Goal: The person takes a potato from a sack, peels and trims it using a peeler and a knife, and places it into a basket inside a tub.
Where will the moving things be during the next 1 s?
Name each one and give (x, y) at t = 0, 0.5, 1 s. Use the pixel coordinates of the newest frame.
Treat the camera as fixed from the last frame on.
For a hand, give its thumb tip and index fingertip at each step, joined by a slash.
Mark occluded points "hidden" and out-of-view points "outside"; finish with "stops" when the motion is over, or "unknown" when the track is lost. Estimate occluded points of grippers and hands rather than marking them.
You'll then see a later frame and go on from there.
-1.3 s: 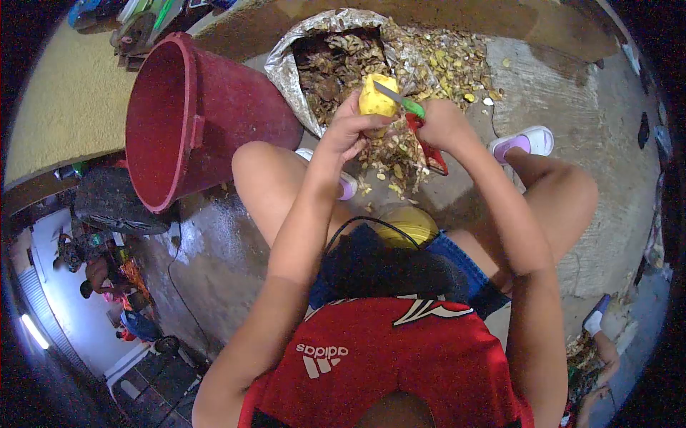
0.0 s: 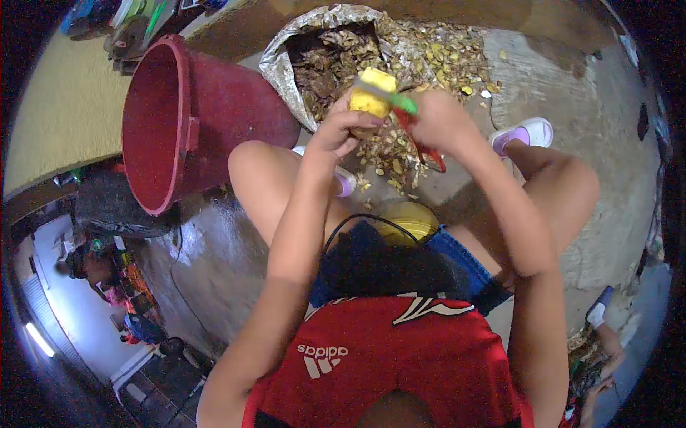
peeled yellow potato: (372, 94) (367, 100) (187, 92)
green-handled knife: (393, 100) (413, 83) (430, 86)
red peeler: (427, 149) (433, 132) (441, 130)
left hand: (375, 122)/(380, 91) (351, 86)/(379, 84) (193, 106)/(191, 74)
right hand: (417, 122)/(418, 114) (433, 111)/(433, 105) (440, 110)/(444, 102)

